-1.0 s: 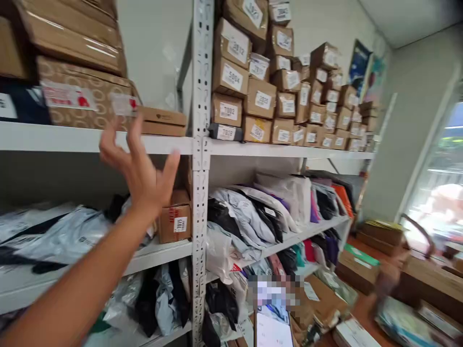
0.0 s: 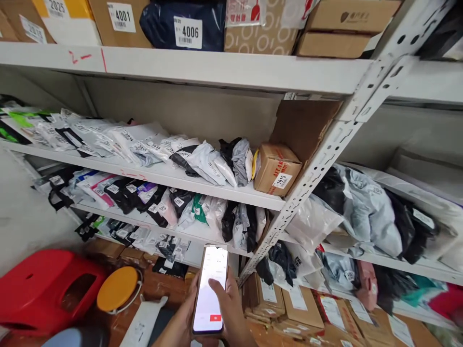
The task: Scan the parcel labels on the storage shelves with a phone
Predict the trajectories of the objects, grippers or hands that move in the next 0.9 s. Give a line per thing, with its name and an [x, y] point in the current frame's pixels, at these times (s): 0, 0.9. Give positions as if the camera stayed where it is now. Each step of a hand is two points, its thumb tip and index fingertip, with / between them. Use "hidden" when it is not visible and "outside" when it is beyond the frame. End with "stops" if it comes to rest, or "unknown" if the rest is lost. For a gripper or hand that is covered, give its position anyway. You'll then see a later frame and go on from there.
smartphone: [211, 289] [203, 300]
right hand: [211, 278]/[215, 264] [210, 313]/[210, 273]

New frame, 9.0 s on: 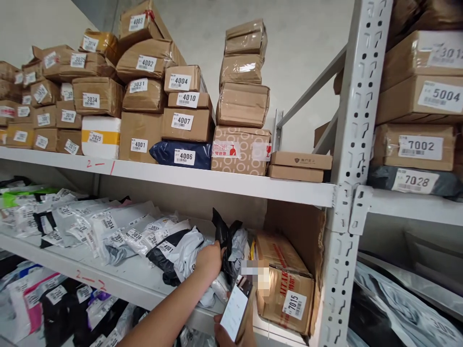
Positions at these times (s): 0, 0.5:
left hand: [221, 249]/[218, 250] [212, 241]/[212, 245]

